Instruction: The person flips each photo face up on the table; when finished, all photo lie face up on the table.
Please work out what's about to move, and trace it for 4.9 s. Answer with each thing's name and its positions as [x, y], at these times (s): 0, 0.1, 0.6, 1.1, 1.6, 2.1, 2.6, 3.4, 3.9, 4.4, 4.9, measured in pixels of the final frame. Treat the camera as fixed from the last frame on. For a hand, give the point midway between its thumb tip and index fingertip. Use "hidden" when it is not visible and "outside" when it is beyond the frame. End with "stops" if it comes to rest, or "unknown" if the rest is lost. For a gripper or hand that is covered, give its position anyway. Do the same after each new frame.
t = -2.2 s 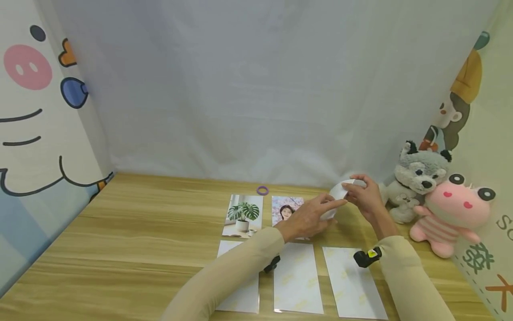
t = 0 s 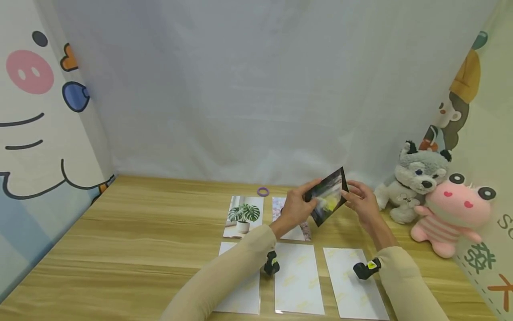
cave waterfall photo: [326, 197] [326, 197] [327, 195] [327, 197] [329, 205] [327, 210] [327, 211] [328, 206] [334, 211] [336, 213] [336, 216]
left hand: [313, 188] [312, 187] [311, 187] [310, 187] [309, 185] [311, 186] [310, 189] [310, 189] [314, 201] [316, 207] [316, 210]
right hand: [336, 183] [336, 184] [334, 186] [334, 187] [334, 187] [329, 188] [329, 188] [334, 200] [339, 203] [339, 205] [338, 208]

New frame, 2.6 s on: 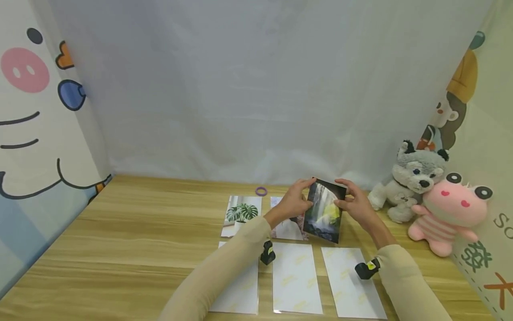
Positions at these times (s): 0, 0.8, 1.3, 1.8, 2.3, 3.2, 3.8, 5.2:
cave waterfall photo: [325, 210] [326, 206] [332, 210] [334, 212] [334, 215] [335, 218] stops
left hand: [308, 188] [308, 188] [312, 201] [314, 207] [314, 210] [315, 220] [316, 222] [322, 248]
right hand: [327, 188] [332, 200] [337, 203] [337, 204] [336, 208] [338, 214] [338, 216] [338, 226]

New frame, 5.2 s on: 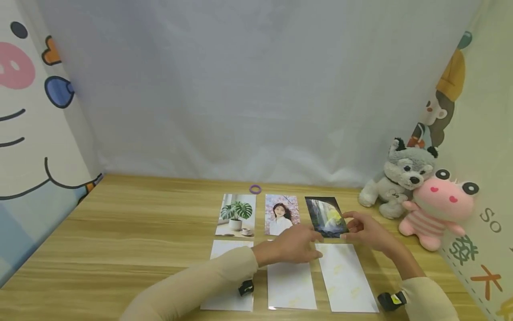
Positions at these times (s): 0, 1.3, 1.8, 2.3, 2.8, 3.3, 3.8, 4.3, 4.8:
jungle plant photo: [345, 276] [345, 276] [347, 276] [349, 274] [348, 254] [345, 244] [343, 238] [338, 240] [335, 242]
left hand: [315, 244] [328, 283] [328, 284] [330, 281] [342, 265] [347, 259] [348, 247] [339, 232] [334, 229]
right hand: [332, 222] [334, 242] [335, 242] [336, 240] [344, 222] [347, 213] [347, 209] [347, 205] [344, 204]

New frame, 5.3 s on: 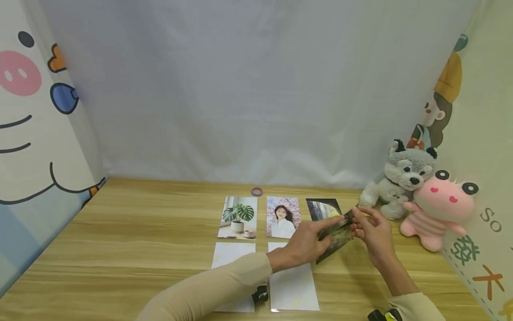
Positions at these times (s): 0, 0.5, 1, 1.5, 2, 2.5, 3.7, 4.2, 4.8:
jungle plant photo: [335, 235] [335, 225] [331, 219] [333, 224] [329, 238] [332, 245] [347, 262] [354, 270] [353, 275]
left hand: [329, 223] [324, 211] [318, 204] [317, 197] [322, 204] [320, 223] [325, 243] [328, 253] [324, 266]
right hand: [346, 205] [346, 208] [338, 211] [339, 214] [333, 218] [338, 218] [347, 237] [348, 244] [347, 251]

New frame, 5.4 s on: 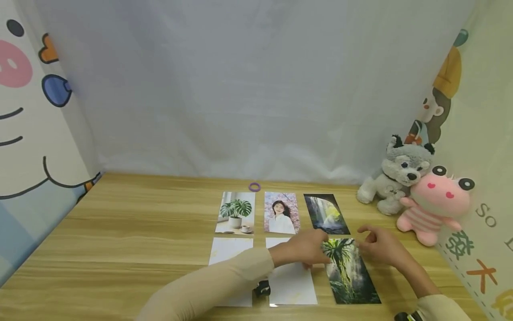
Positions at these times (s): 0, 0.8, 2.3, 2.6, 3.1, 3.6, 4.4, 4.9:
aurora group photo: [290, 271] [290, 271] [292, 271] [292, 270] [294, 269] [291, 253] [294, 241] [296, 233]
left hand: [321, 248] [283, 255] [275, 269] [275, 269] [276, 267] [287, 259] [298, 253] [300, 251]
right hand: [346, 233] [300, 234] [289, 229] [288, 234] [289, 232] [296, 219] [301, 210] [303, 206]

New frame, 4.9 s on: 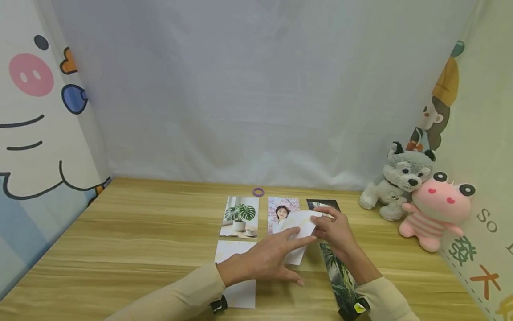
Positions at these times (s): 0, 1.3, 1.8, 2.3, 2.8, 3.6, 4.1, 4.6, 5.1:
aurora group photo: [299, 236] [298, 230] [296, 231] [293, 223] [290, 214] [295, 228] [292, 239] [291, 241] [290, 236]
left hand: [303, 254] [294, 231] [288, 222] [282, 210] [276, 203] [272, 191] [280, 206] [280, 211] [277, 212]
right hand: [305, 211] [307, 204] [309, 204] [308, 204] [304, 206] [304, 211] [300, 215] [302, 216] [302, 229]

